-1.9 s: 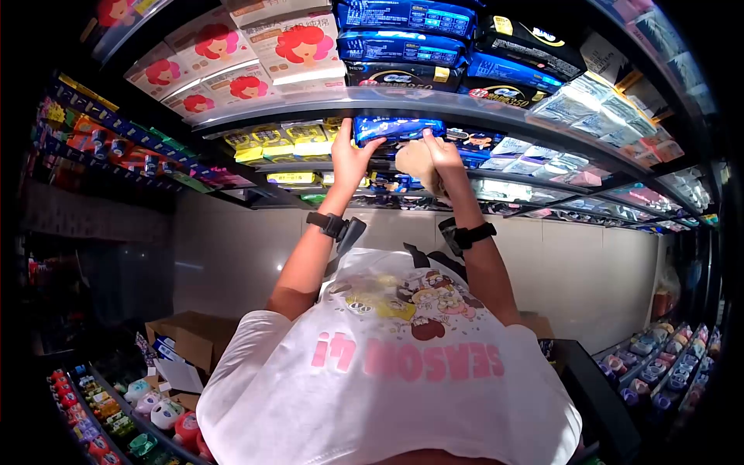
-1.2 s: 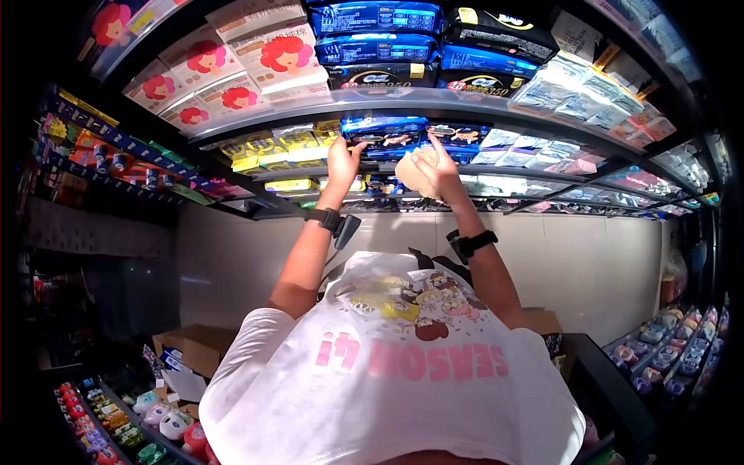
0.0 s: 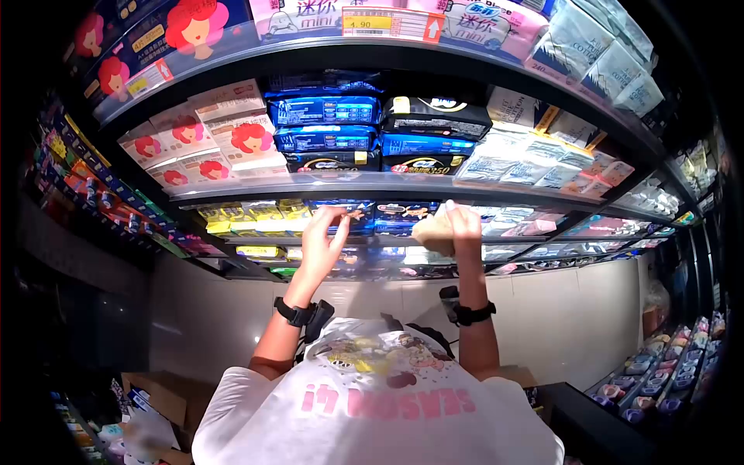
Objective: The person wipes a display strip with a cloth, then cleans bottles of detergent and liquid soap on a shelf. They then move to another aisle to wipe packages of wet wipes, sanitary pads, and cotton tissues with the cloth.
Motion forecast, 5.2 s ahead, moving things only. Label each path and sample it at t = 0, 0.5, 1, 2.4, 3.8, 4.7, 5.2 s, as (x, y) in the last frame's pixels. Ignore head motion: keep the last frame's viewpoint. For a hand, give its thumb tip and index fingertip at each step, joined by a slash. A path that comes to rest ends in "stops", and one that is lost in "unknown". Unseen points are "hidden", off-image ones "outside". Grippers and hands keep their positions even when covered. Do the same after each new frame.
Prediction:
tan cleaning cloth: (434, 231) (467, 194) (475, 245) (463, 277) (427, 224) (415, 235) (421, 253)
black and blue sanitary pad pack: (436, 116) (440, 119) (448, 199) (430, 232) (398, 204) (401, 203) (404, 203)
left hand: (344, 213)/(343, 206) (401, 152)/(390, 119) (424, 220)/(410, 177) (397, 225)/(392, 203) (394, 226)/(389, 216) (390, 227)/(389, 206) (418, 241)/(416, 237)
right hand: (449, 204)/(439, 210) (474, 159)/(488, 127) (493, 213)/(496, 178) (456, 249)/(453, 254) (430, 196)/(422, 200) (416, 211)/(414, 200) (429, 251)/(431, 232)

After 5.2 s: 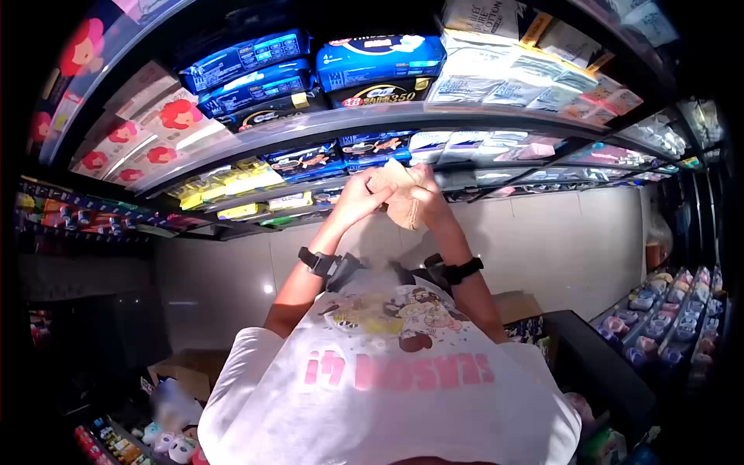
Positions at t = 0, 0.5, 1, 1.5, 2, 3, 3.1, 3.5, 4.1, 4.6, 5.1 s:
tan cleaning cloth: (399, 192) (411, 213) (395, 181) (438, 176) (377, 174) (496, 183) (508, 182) (522, 168) (526, 169) (526, 169) (527, 177)
white and purple Pure Cotton pack: hidden hidden hidden (501, 141) (501, 141) (501, 141) (501, 141) (510, 136) (511, 136) (514, 135) (516, 140)
left hand: (391, 180)/(390, 175) (393, 207)/(391, 200) (385, 182)/(383, 174) (424, 172)/(421, 169) (366, 171)/(361, 169) (473, 168)/(474, 150) (487, 162)/(488, 138) (506, 144)/(503, 135) (505, 134)/(503, 132) (510, 133)/(506, 135) (512, 143)/(506, 148)
right hand: (408, 188)/(408, 166) (429, 207)/(434, 196) (408, 178)/(409, 167) (454, 171)/(453, 164) (396, 165)/(394, 163) (511, 158)/(511, 149) (519, 157)/(525, 143) (525, 140)/(531, 126) (528, 147)/(529, 130) (526, 144)/(528, 136) (534, 149)/(530, 139)

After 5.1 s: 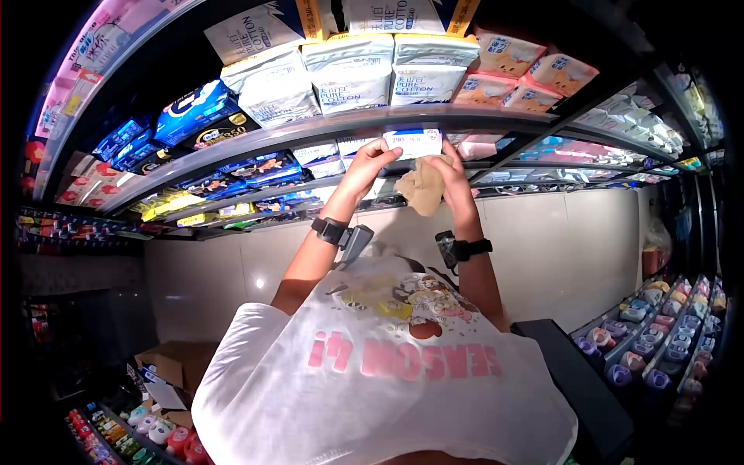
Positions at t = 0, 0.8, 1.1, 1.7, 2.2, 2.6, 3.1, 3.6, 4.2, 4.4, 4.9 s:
tan cleaning cloth: (421, 187) (434, 219) (431, 235) (447, 161) (381, 214) (406, 200) (434, 196) (440, 184) (426, 220) (412, 244) (430, 197)
white and purple Pure Cotton pack: (413, 143) (419, 168) (401, 186) (386, 183) (360, 162) (360, 169) (385, 166) (392, 166) (385, 177) (383, 178) (400, 164)
left hand: (398, 149)/(389, 155) (384, 162)/(386, 167) (378, 195)/(403, 168) (359, 178)/(391, 154) (303, 154)/(356, 128) (284, 156)/(349, 126) (331, 145)/(364, 127) (391, 177)/(373, 123) (337, 144)/(358, 129) (352, 162)/(341, 121) (405, 204)/(372, 112)
right hand: (428, 153)/(428, 140) (448, 185)/(450, 174) (442, 196)/(431, 187) (492, 118)/(481, 114) (377, 220)/(365, 201) (394, 212)/(413, 169) (427, 192)/(439, 153) (433, 182)/(452, 148) (431, 165)/(421, 141) (424, 160)/(410, 141) (424, 197)/(445, 153)

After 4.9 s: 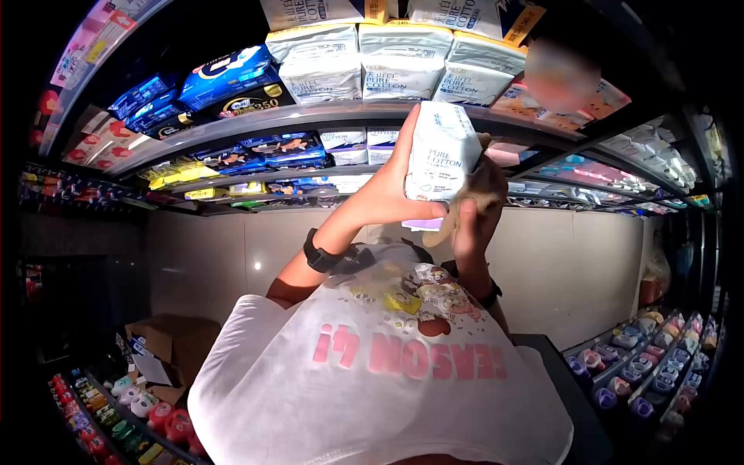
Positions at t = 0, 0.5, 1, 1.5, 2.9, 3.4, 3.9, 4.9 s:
tan cleaning cloth: (467, 198) (447, 219) (466, 243) (468, 228) (456, 212) (453, 189) (463, 186) (442, 208)
white and purple Pure Cotton pack: (439, 160) (424, 179) (456, 186) (462, 170) (450, 153) (443, 145) (441, 144) (446, 138)
left hand: (444, 201)/(421, 104) (413, 218)/(423, 139) (452, 214)/(445, 133) (478, 189)/(432, 134) (417, 156)/(423, 130) (414, 159)/(413, 147) (414, 161)/(412, 155) (418, 161)/(415, 145)
right hand: (463, 196)/(486, 157) (450, 182)/(462, 153) (458, 217)/(467, 186) (450, 211)/(485, 183) (466, 166)/(457, 163) (462, 140)/(453, 139) (459, 138)/(450, 140) (442, 163)/(438, 158)

